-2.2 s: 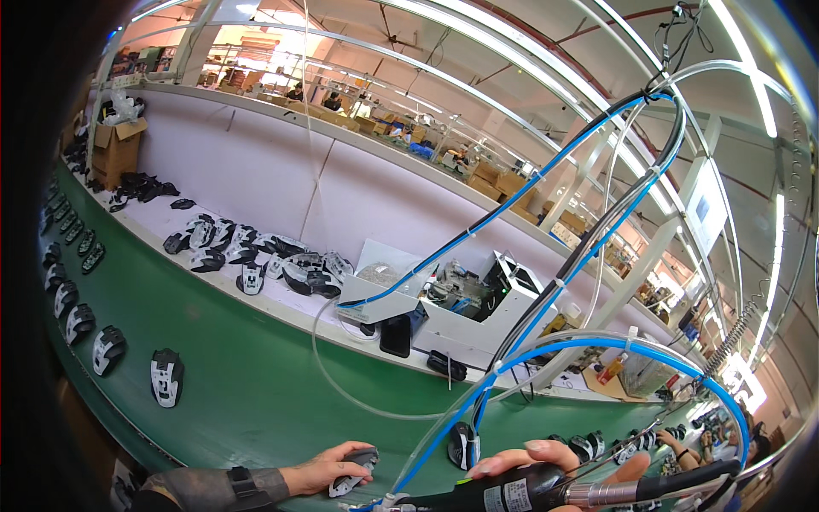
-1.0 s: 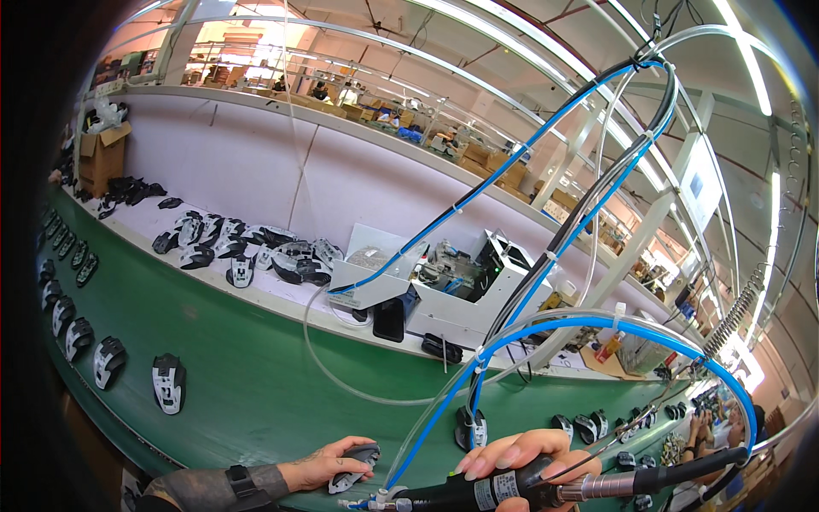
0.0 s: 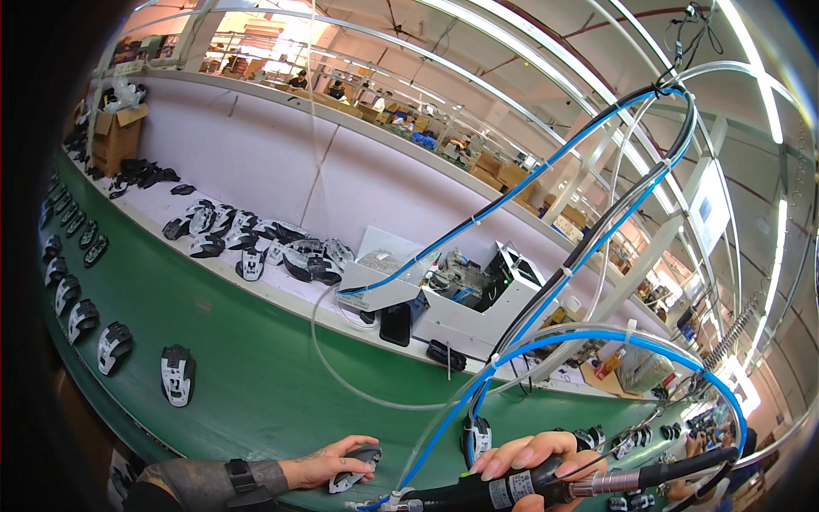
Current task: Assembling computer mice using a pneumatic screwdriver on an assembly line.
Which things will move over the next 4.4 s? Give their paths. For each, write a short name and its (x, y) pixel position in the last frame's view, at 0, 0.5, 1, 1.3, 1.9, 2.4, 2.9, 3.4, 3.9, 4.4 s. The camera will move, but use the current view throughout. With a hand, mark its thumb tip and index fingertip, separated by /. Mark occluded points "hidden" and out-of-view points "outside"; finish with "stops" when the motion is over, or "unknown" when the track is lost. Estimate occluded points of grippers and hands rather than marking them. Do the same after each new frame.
black pneumatic screwdriver: (504, 489) (502, 493) (508, 491) (501, 487) (507, 489) (510, 478) (490, 477) (489, 466) (500, 462) (514, 462)
black and white mouse: (356, 466) (351, 458) (351, 459) (352, 460) (352, 462) (353, 461) (354, 460) (349, 457) stops
right hand: (530, 503)/(575, 461) outside/(562, 457) (518, 510)/(571, 454) (497, 504)/(560, 452) (502, 502)/(567, 454) (591, 502)/(605, 423) outside/(589, 415) (486, 475)/(585, 408) (498, 455)/(514, 409) (498, 465)/(516, 414)

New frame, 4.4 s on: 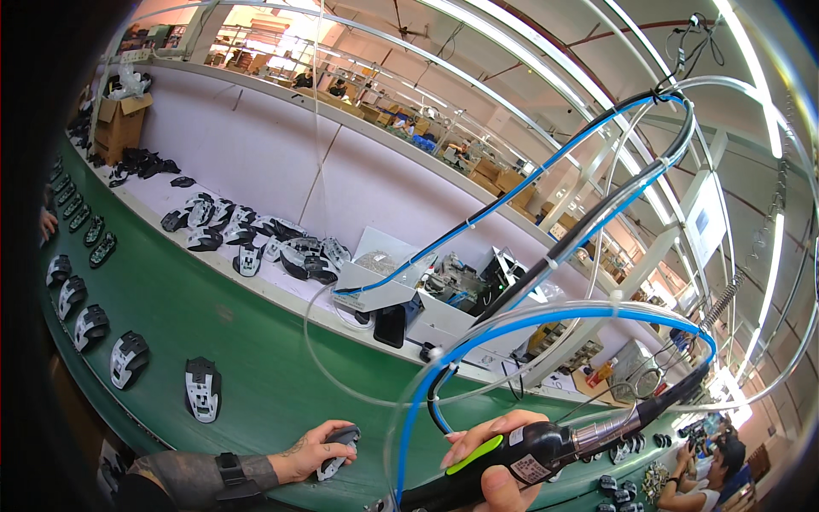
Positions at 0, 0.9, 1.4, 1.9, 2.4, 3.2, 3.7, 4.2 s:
black pneumatic screwdriver: (505, 463) (504, 463) (509, 461) (510, 463) (509, 462) (505, 453) (503, 428) (508, 422)
black and white mouse: (338, 451) (339, 453) (340, 454) (340, 453) (340, 453) (337, 448) (340, 434) (339, 429)
right hand: (490, 465)/(508, 416) (469, 461)/(515, 411) (495, 463)/(520, 417) (500, 459)/(526, 418) (491, 462)/(518, 419) (488, 448)/(516, 413) (471, 432)/(498, 400) (484, 431)/(503, 399)

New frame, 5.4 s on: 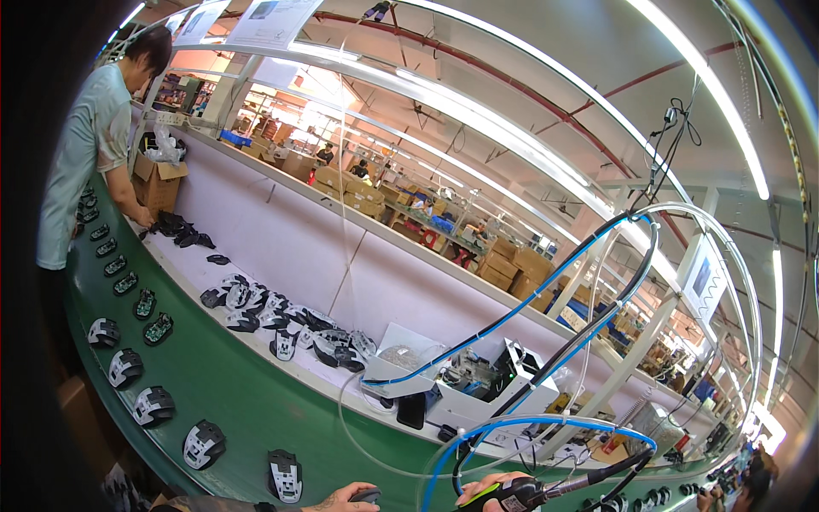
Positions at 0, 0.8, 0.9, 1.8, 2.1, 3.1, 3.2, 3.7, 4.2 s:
black pneumatic screwdriver: (509, 497) (511, 499) (511, 499) (508, 495) (508, 497) (507, 498) (508, 499) (496, 501) (489, 482)
black and white mouse: (365, 498) (367, 501) (367, 501) (367, 499) (367, 498) (367, 500) (368, 499) (361, 503) (317, 445)
left hand: (375, 507)/(375, 489) (377, 510)/(378, 492) (377, 510)/(378, 492) (379, 507)/(380, 488) (378, 509)/(380, 489) (378, 510)/(378, 491) (379, 510)/(378, 493) (374, 511)/(372, 491) (336, 464)/(326, 433)
right hand: (489, 502)/(505, 475) (492, 505)/(508, 478) (492, 506)/(508, 478) (489, 505)/(505, 474) (488, 507)/(506, 475) (490, 510)/(507, 475) (489, 510)/(506, 476) (485, 506)/(500, 474) (526, 495)/(510, 433)

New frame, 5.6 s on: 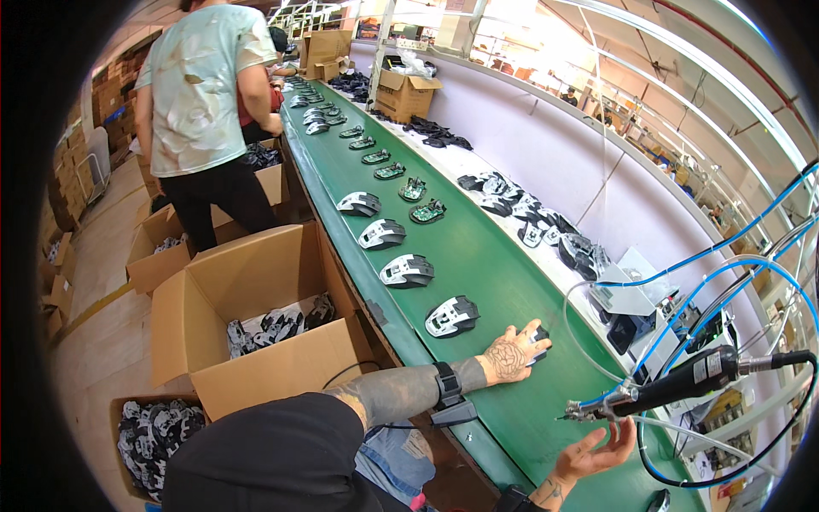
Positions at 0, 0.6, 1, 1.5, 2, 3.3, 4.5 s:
black and white mouse: (535, 342) (419, 233) (367, 176) (360, 184) (360, 184) (360, 184) (363, 192)
black and white mouse: (450, 316) (450, 316) (450, 316) (450, 316) (469, 330) (446, 226) (446, 226)
black and white mouse: (407, 270) (407, 270) (407, 270) (407, 270) (407, 270) (436, 278) (431, 205)
left hand: (527, 368)/(548, 343) (415, 258)/(426, 221) (366, 198)/(367, 165) (290, 224)/(276, 201) (479, 340)/(488, 314) (444, 287)/(448, 266) (371, 204)/(377, 185)
right hand: (608, 431)/(638, 428) (619, 438)/(634, 437) (607, 438)/(612, 439) (608, 445)/(617, 443) (617, 434)/(614, 436) (609, 440)/(609, 443) (604, 449)/(602, 452)

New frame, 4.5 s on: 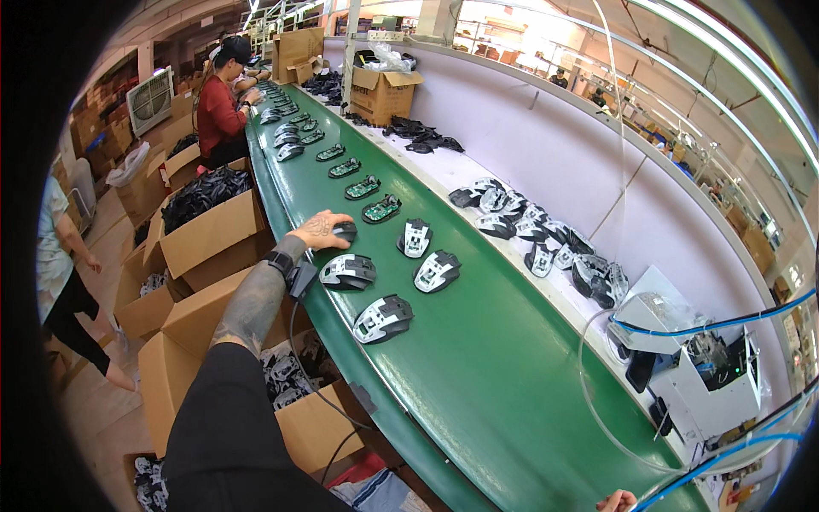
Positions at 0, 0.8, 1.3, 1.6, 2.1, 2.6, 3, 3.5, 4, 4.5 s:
black pneumatic screwdriver: (698, 482) (698, 482) (698, 482) (698, 482) (698, 482) (698, 482) (698, 482) (698, 482) outside outside
black and white mouse: (339, 232) (388, 213) (390, 222) stops
black and white mouse: (436, 270) (436, 270) (436, 270) (436, 270) (436, 270) (436, 270) (436, 270) (436, 270) (451, 279) (568, 405)
black and white mouse: (381, 317) (381, 317) (381, 317) (381, 317) (381, 317) (381, 317) (397, 337) (311, 274) stops
black and white mouse: (347, 270) (347, 270) (347, 270) (357, 248) (373, 190) (369, 193) stops
left hand: (351, 245)/(355, 218) (396, 222)/(401, 205) (395, 256)/(405, 234) (361, 267)/(370, 242) (382, 200)/(382, 184) (383, 202)/(382, 186) (415, 347)/(419, 318) (324, 277)/(326, 247) (473, 301)/(469, 266) (584, 387)/(595, 394)
right hand: (617, 502)/(615, 504) (619, 502)/(622, 502) (616, 493)/(627, 494) (622, 498)/(627, 498) (622, 501)/(623, 501) (623, 505)/(620, 507) (626, 501)/(623, 504) outside outside/(675, 504) unknown

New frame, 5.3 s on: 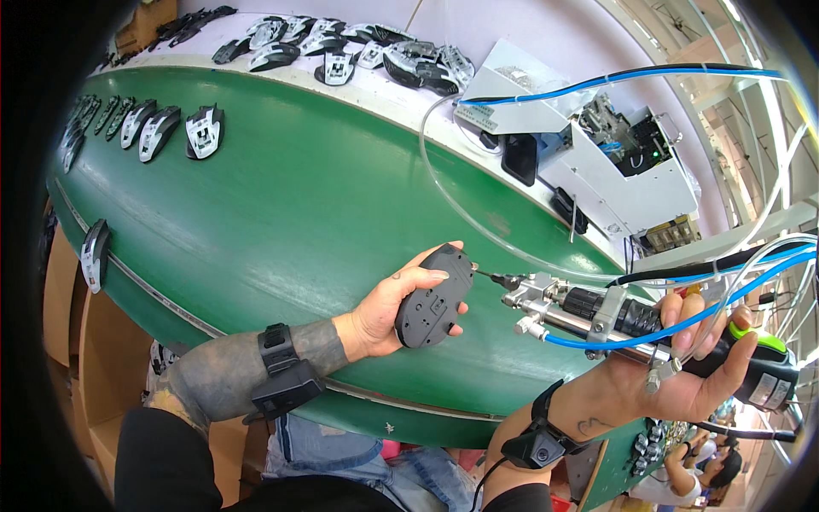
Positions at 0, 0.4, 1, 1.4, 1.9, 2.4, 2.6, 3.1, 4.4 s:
black pneumatic screwdriver: (697, 343) (690, 342) (688, 327) (687, 326) (690, 347) (675, 340) (688, 368) (668, 354) (688, 321)
black and white mouse: (433, 297) (434, 304) (428, 290) (434, 295) (408, 259) (414, 261) (411, 261) (421, 268) (418, 284)
left hand: (437, 276)/(458, 247) (446, 285)/(469, 255) (432, 250)/(456, 238) (436, 254)/(466, 242) (412, 222)/(436, 210) (416, 223)/(442, 212) (418, 225)/(433, 215) (427, 231)/(445, 222) (457, 222)/(453, 221)
right hand: (751, 346)/(746, 311) (744, 331)/(733, 316) (738, 322)/(730, 293) (736, 320)/(729, 289) (743, 366)/(730, 328) (732, 356)/(712, 319) (753, 387)/(743, 358) (735, 377)/(720, 334) (709, 336)/(700, 339)

